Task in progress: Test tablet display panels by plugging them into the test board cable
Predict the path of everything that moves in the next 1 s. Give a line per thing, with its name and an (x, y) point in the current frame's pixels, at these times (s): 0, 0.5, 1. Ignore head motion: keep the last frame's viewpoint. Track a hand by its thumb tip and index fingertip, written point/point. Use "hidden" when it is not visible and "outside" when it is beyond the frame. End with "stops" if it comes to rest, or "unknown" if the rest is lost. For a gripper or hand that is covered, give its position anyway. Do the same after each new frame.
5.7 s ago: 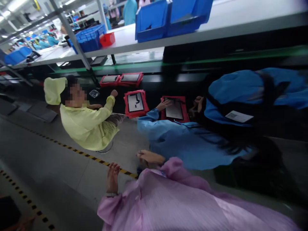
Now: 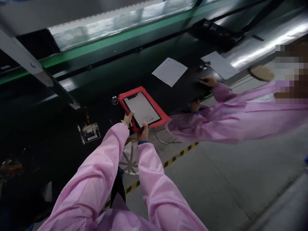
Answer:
left hand: (135, 108)/(134, 109) (72, 165)/(73, 165) (37, 187)/(38, 183)

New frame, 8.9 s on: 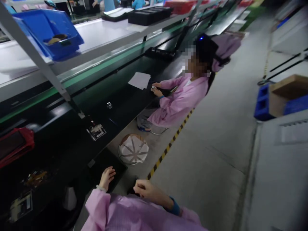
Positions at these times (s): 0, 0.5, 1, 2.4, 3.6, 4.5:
metal tally counter: (109, 105) (109, 105) (109, 105) (140, 135) (147, 120) (134, 139)
left hand: (110, 165)/(112, 165) (124, 143)/(121, 142) (96, 148)/(88, 153) (142, 137)/(136, 133) (151, 123)/(148, 113) (137, 144)/(131, 135)
right hand: (139, 176)/(139, 173) (211, 192)/(211, 200) (145, 138)/(141, 139) (138, 134)/(140, 133) (155, 107)/(158, 121) (137, 129)/(143, 139)

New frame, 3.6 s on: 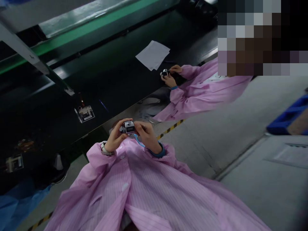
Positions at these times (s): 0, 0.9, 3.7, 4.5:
metal tally counter: (128, 127) (108, 143) (119, 96) (138, 80)
display panel with flex cable on red sleeve: hidden (58, 144) hidden (120, 90)
left hand: (127, 136)/(130, 120) (109, 150)/(108, 135) unknown
right hand: (135, 122)/(138, 134) (110, 138)/(118, 146) (117, 97)/(119, 94) (145, 94)/(144, 94)

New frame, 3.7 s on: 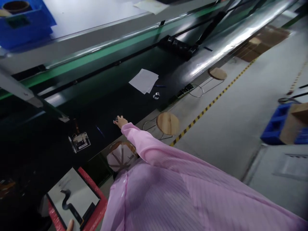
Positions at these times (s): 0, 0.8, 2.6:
metal tally counter: (116, 120) (134, 104) (134, 104)
right hand: (114, 122)/(117, 118) (142, 117)/(142, 117) (137, 117)/(140, 118)

